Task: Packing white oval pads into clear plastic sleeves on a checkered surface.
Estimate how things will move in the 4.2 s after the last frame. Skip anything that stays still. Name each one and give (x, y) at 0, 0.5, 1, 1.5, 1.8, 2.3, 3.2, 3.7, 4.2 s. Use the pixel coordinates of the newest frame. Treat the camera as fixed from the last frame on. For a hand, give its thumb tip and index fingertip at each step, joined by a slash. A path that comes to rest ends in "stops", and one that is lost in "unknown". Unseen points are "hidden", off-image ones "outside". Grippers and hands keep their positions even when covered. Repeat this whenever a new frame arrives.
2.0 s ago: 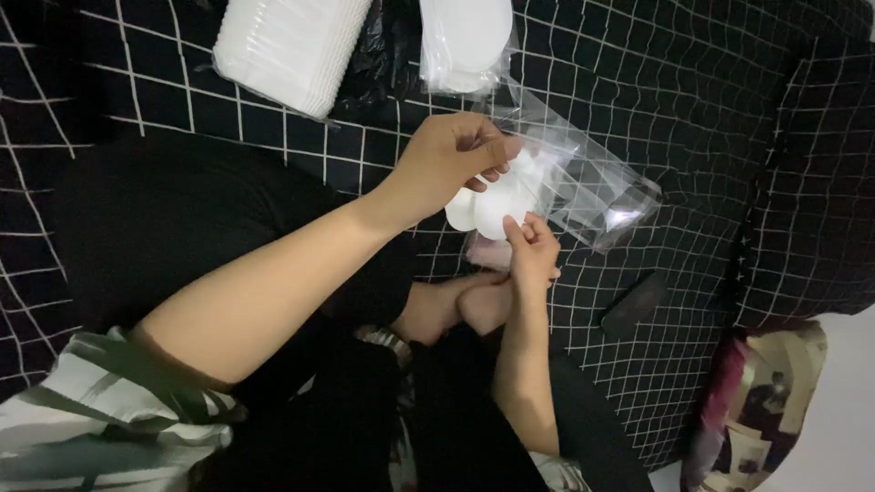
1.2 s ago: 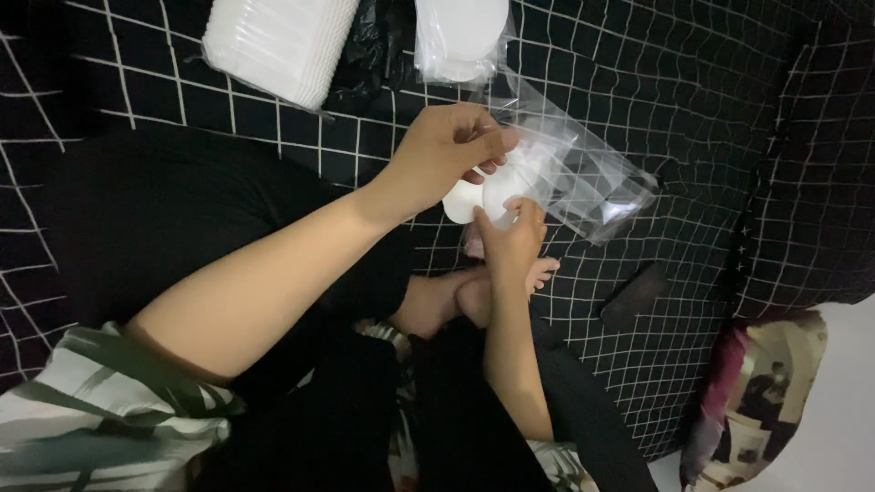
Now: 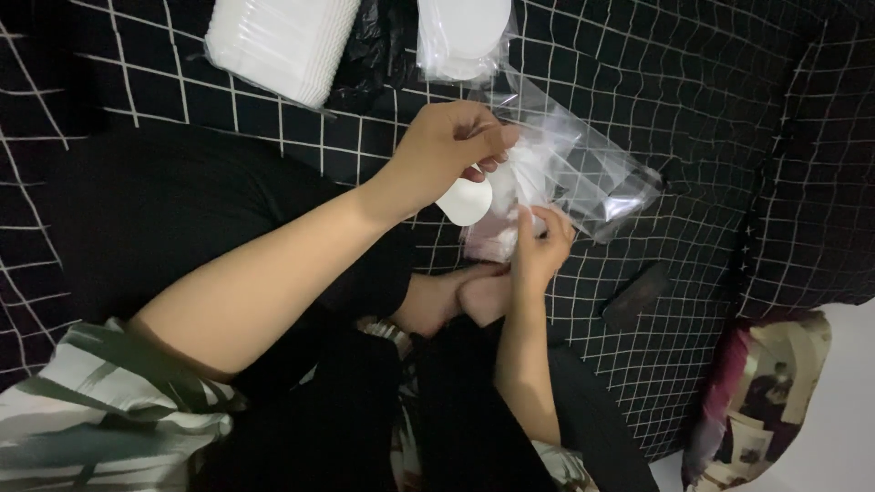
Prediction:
white oval pad: (529, 182) (671, 224) (647, 243) (599, 246) (565, 241) (564, 243) (571, 242) (569, 240) (563, 236)
clear plastic sleeve: (573, 156) (573, 150) (574, 166) (562, 192) (553, 213) (547, 202) (547, 198) stops
left hand: (515, 137)/(507, 151) (514, 118)/(507, 144) (514, 129)/(508, 153) (520, 162)/(512, 174) (518, 193)/(515, 191) (525, 188)/(532, 166) (522, 176)/(524, 161) stops
right hand: (525, 208)/(531, 210) (658, 261)/(675, 273) (636, 284)/(653, 292) (606, 288)/(622, 296) (568, 273)/(581, 275) (562, 275)/(593, 274) (573, 296)/(600, 293) (559, 296)/(587, 290) (561, 292)/(585, 288)

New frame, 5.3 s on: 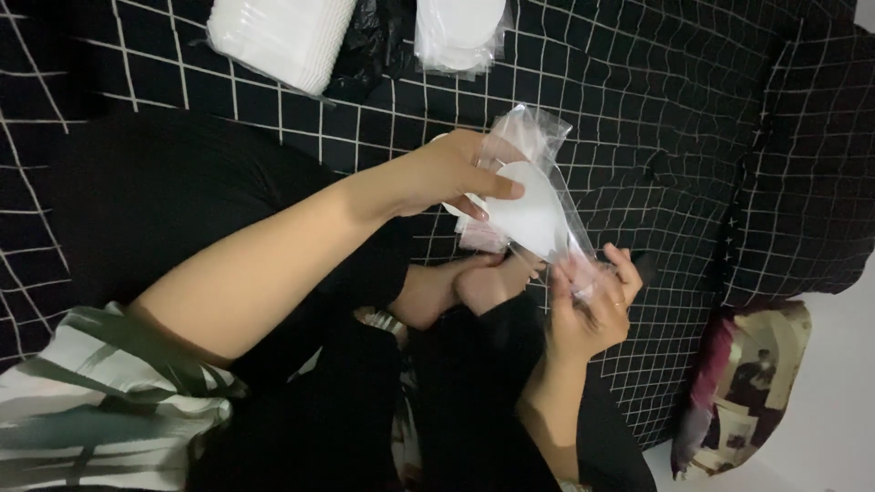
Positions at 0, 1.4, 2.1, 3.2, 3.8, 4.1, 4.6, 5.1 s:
white oval pad: (526, 210) (483, 101) (477, 64) (491, 85) (524, 200) (529, 200) (515, 239) (502, 237)
clear plastic sleeve: (536, 213) (488, 120) (490, 99) (495, 109) (523, 219) (524, 215) (513, 250) (504, 245)
left hand: (526, 191)/(529, 165) (507, 118)/(539, 77) (513, 137)/(548, 101) (517, 116)/(535, 88) (526, 185)/(531, 167) (505, 164)/(514, 148) (520, 187)/(522, 185) (519, 196)/(520, 175)
right hand: (554, 262)/(564, 265) (492, 185)/(501, 185) (491, 160)/(500, 160) (562, 231)/(569, 211) (540, 218)/(545, 212) (544, 217)/(550, 217) (548, 219)/(552, 224) (532, 217)/(535, 220)

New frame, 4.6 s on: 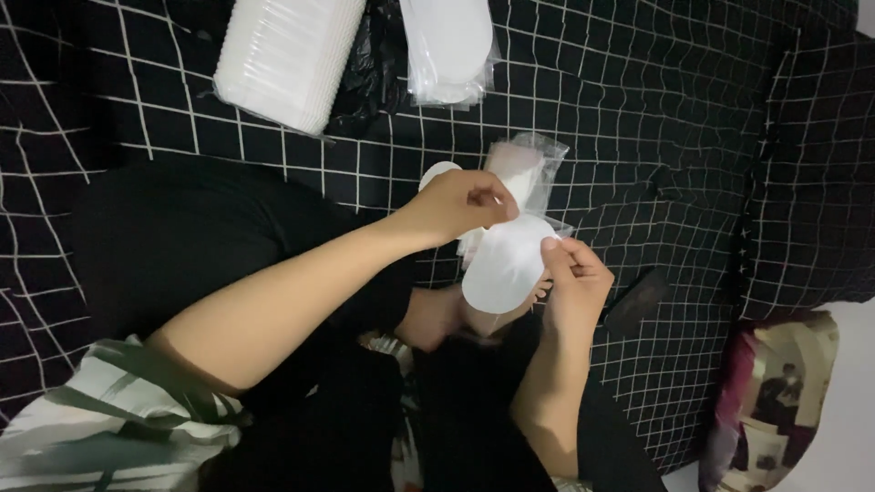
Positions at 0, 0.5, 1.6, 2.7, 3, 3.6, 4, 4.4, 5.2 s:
white oval pad: (509, 262) (496, 261) (546, 152) (450, 29) stops
clear plastic sleeve: (505, 273) (496, 269) (574, 125) (449, 34) stops
left hand: (511, 211)/(514, 209) (511, 220)/(513, 199) (505, 198)/(504, 180) (463, 238)/(467, 219) (526, 228)/(526, 214) (484, 175)/(537, 194) (474, 160)/(533, 181) (530, 224)/(527, 229) (436, 266)/(454, 228)
right hand: (545, 239)/(549, 244) (527, 239)/(530, 241) (521, 235)/(536, 213) (515, 51)/(531, 43) (543, 178)/(514, 163) (475, 234)/(463, 250) (474, 226)/(466, 249) (530, 229)/(501, 212) (490, 148)/(470, 162)

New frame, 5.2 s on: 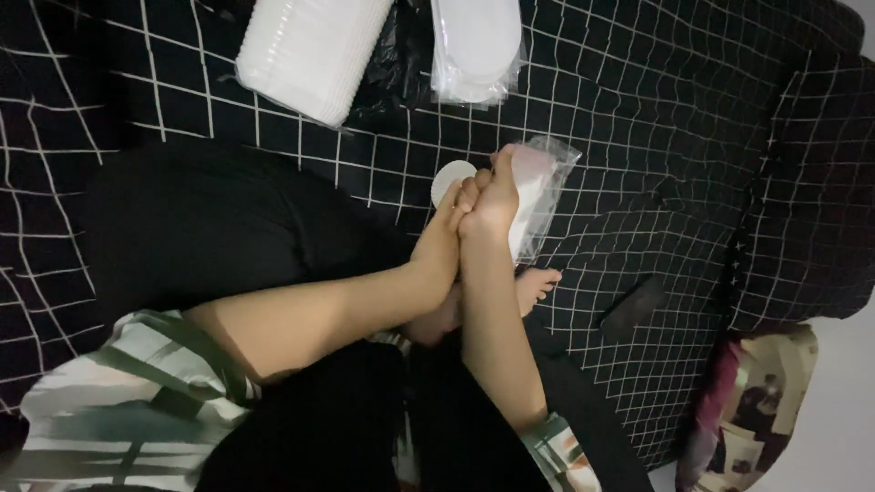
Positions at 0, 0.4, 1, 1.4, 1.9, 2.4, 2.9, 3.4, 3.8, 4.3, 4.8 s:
left hand: (451, 263)/(471, 226) (483, 264)/(491, 266) (471, 259)/(472, 243) (469, 263)/(461, 253) (482, 248)/(482, 226) (460, 243)/(465, 211) (461, 219)/(473, 193) (471, 229)/(497, 207) (515, 147)/(505, 121) (475, 104)/(491, 109) (455, 206)/(520, 155)
right hand: (512, 148)/(490, 160) (544, 140)/(527, 128) (517, 131)/(495, 138) (505, 139)/(481, 148) (532, 157)/(515, 157) (519, 156)/(497, 174) (514, 161)/(505, 175) (534, 157)/(536, 167) (444, 214)/(452, 208) (423, 210)/(443, 180) (454, 210)/(511, 155)

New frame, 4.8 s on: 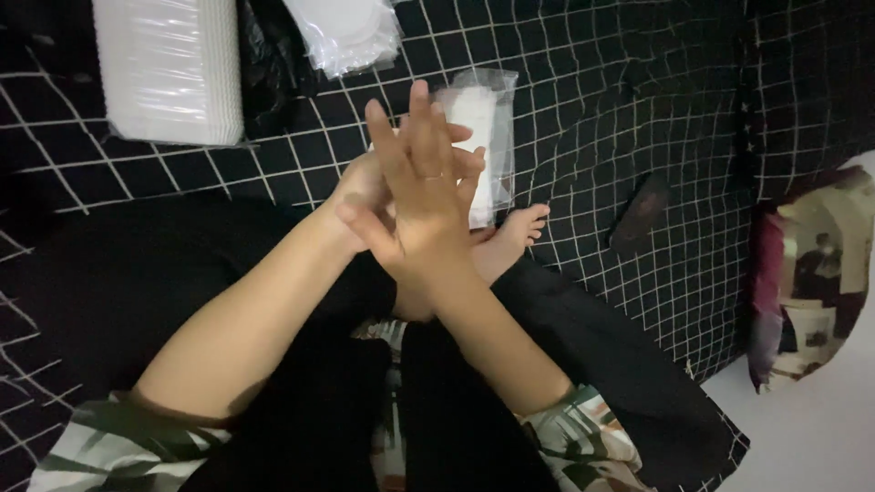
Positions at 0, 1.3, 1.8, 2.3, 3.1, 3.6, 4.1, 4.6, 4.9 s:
left hand: (348, 193)/(391, 115) (396, 111)/(411, 124) (315, 221)/(297, 161) (320, 221)/(305, 168) (406, 203)/(462, 230) (430, 190)/(450, 236) (481, 274)/(487, 277) (418, 206)/(414, 225) (392, 182)/(413, 196)
right hand: (342, 199)/(372, 121) (312, 199)/(327, 126) (300, 204)/(310, 133) (307, 209)/(306, 149) (366, 244)/(390, 311) (361, 241)/(364, 298) (439, 244)/(444, 251) (474, 179)/(480, 154) (488, 185)/(524, 161)

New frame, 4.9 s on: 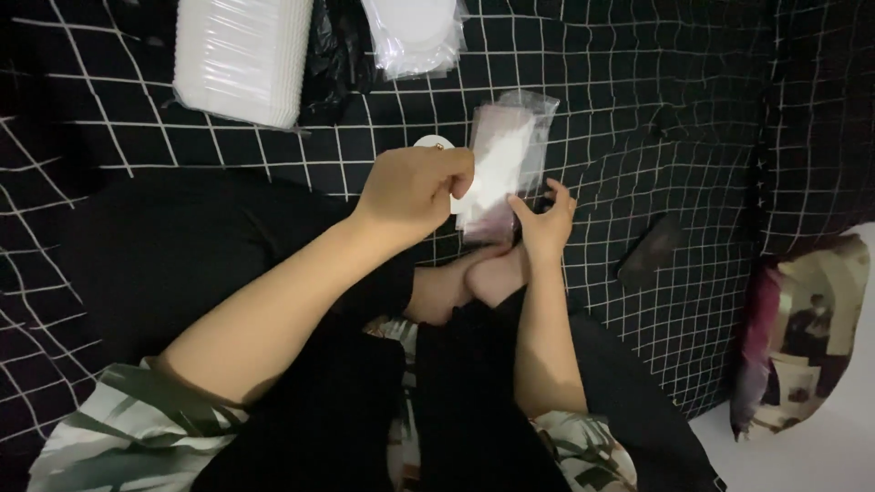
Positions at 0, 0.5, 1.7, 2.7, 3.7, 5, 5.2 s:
clear plastic sleeve: (511, 167) (511, 167) (535, 170) (580, 163) (515, 172) (452, 133) (464, 116)
left hand: (440, 183)/(457, 199) (441, 181)/(461, 199) (459, 174)/(457, 196) (496, 213)/(484, 181) (503, 187)/(496, 189) (507, 205)/(506, 202) (516, 216)/(509, 208)
right hand: (512, 201)/(549, 183) (535, 198)/(547, 183) (532, 187)/(551, 174) (571, 183)/(572, 181) (517, 197)/(557, 162) (494, 203)/(474, 191) (482, 200)/(465, 196)

